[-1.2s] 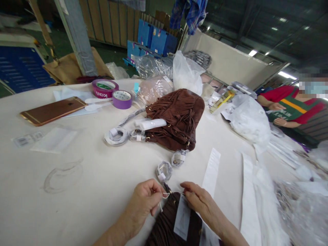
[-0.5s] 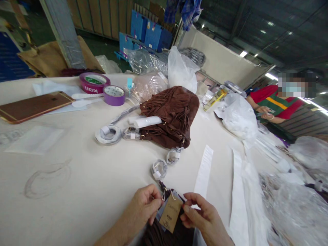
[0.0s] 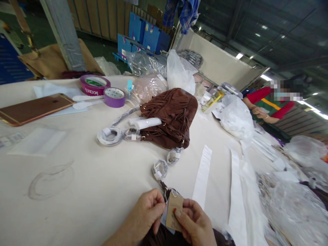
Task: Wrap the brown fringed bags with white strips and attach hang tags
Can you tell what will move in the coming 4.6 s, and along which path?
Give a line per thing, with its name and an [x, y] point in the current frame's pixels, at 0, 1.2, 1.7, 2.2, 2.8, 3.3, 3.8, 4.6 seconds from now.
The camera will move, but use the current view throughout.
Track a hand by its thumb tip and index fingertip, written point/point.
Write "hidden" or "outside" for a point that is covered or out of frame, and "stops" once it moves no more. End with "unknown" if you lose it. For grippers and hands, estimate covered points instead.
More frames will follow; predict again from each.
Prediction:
dark brown fringed bag: [167, 239] [167, 239] [187, 233] [188, 233] [186, 228] [191, 237] [196, 239] [184, 245]
brown hang tag with string: [174, 211] [157, 203] [136, 204] [129, 205] stops
coiled strap wrapped in plastic: [160, 169] [160, 169] [160, 169] [160, 169] [178, 177] [195, 205] [196, 220] [204, 222]
left hand: [166, 203]/[163, 208] [157, 227]/[162, 212] [134, 212]/[137, 208] [130, 202]/[129, 192] [174, 172]/[163, 175] [184, 203]/[178, 199] [178, 221]/[179, 219] [181, 222]/[183, 226]
right hand: [177, 209]/[179, 208] [162, 206]/[165, 213] [170, 203]/[166, 203] [177, 202]/[173, 201] [177, 224]/[172, 211] [185, 228]/[183, 230] [202, 232]/[200, 233] [188, 225]/[176, 220]

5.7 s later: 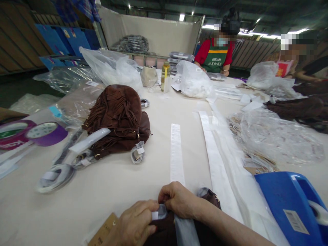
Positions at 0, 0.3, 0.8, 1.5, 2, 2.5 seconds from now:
dark brown fringed bag: [172, 230] [171, 229] [172, 226] [176, 227] [177, 226] [173, 241]
left hand: [152, 224]/[154, 228] [149, 221]/[152, 224] [161, 228]/[157, 220] [160, 217]/[156, 217] [156, 204]/[164, 201] [158, 200]/[164, 202]
right hand: [170, 207]/[157, 205] [167, 209]/[158, 206] [171, 207]/[161, 204] [173, 205]/[163, 202] [173, 195]/[165, 194] [177, 216]/[172, 213]

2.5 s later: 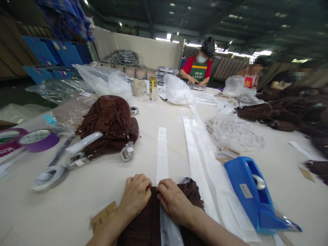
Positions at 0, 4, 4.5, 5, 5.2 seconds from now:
dark brown fringed bag: [156, 215] [217, 109] stops
brown fringed suede bag: [107, 122] hidden hidden [158, 172] [156, 186]
right hand: [160, 196]/[156, 195] [187, 185]/[185, 136] unknown

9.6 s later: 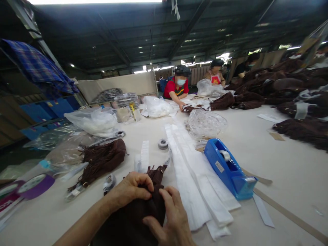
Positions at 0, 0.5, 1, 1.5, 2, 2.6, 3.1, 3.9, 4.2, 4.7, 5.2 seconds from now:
brown fringed suede bag: [136, 212] [138, 212] [131, 219] [134, 217] [135, 217] [133, 217] [134, 219] [132, 219] [132, 217] stops
left hand: [150, 197]/[151, 193] [131, 194]/[133, 184] [108, 229]/[106, 223] [112, 233]/[105, 217] [130, 219]/[133, 210] [139, 212]/[139, 211] [126, 211]/[125, 193] [104, 235]/[99, 231] [105, 228]/[92, 240] [101, 239]/[97, 230] [101, 230]/[90, 238]
right hand: [149, 216]/[159, 192] [156, 204]/[159, 206] [158, 209]/[164, 212] [162, 223]/[169, 225] [162, 224]/[167, 227] [161, 224]/[164, 229] [159, 223]/[163, 222] [154, 218]/[167, 199] [157, 219]/[161, 210] [156, 217]/[163, 207] [155, 215]/[170, 210]

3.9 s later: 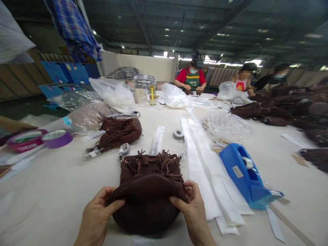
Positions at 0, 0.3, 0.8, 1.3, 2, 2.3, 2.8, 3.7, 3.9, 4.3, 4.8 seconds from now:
brown fringed suede bag: [150, 193] [149, 191] [149, 191] [147, 189] [148, 188] [148, 185] [149, 185] [147, 183] [147, 185] [147, 183] [149, 180]
left hand: [124, 198]/[117, 194] [124, 192]/[110, 199] [121, 201]/[116, 192] [119, 193]/[108, 197] [116, 195]/[104, 196] [113, 199]/[102, 202] [113, 200]/[113, 195] [107, 200]/[102, 206] [116, 202]/[119, 186] [142, 197]/[155, 192] [146, 197]/[154, 192]
right hand: [172, 198]/[183, 185] [172, 199]/[177, 193] [173, 198]/[178, 191] [170, 196]/[185, 196] [177, 194]/[188, 192] [181, 197]/[185, 196] [182, 197]/[185, 195] [183, 199]/[183, 195] [184, 201]/[184, 197] [183, 199]/[184, 197] [156, 219]/[147, 209]

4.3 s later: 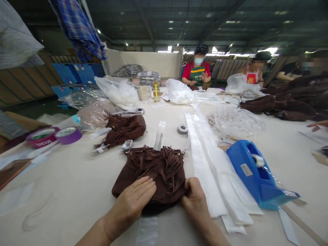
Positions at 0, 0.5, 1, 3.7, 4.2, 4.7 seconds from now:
brown fringed suede bag: [152, 178] [154, 175] [153, 176] [159, 172] [156, 176] [153, 179]
left hand: [147, 191]/[160, 187] [151, 191]/[160, 187] [149, 186]/[158, 182] [139, 151]/[148, 147] [113, 156]/[119, 154] [146, 178]/[149, 168]
right hand: [189, 196]/[189, 194] [162, 213]/[153, 203] [161, 211]/[152, 205] unknown

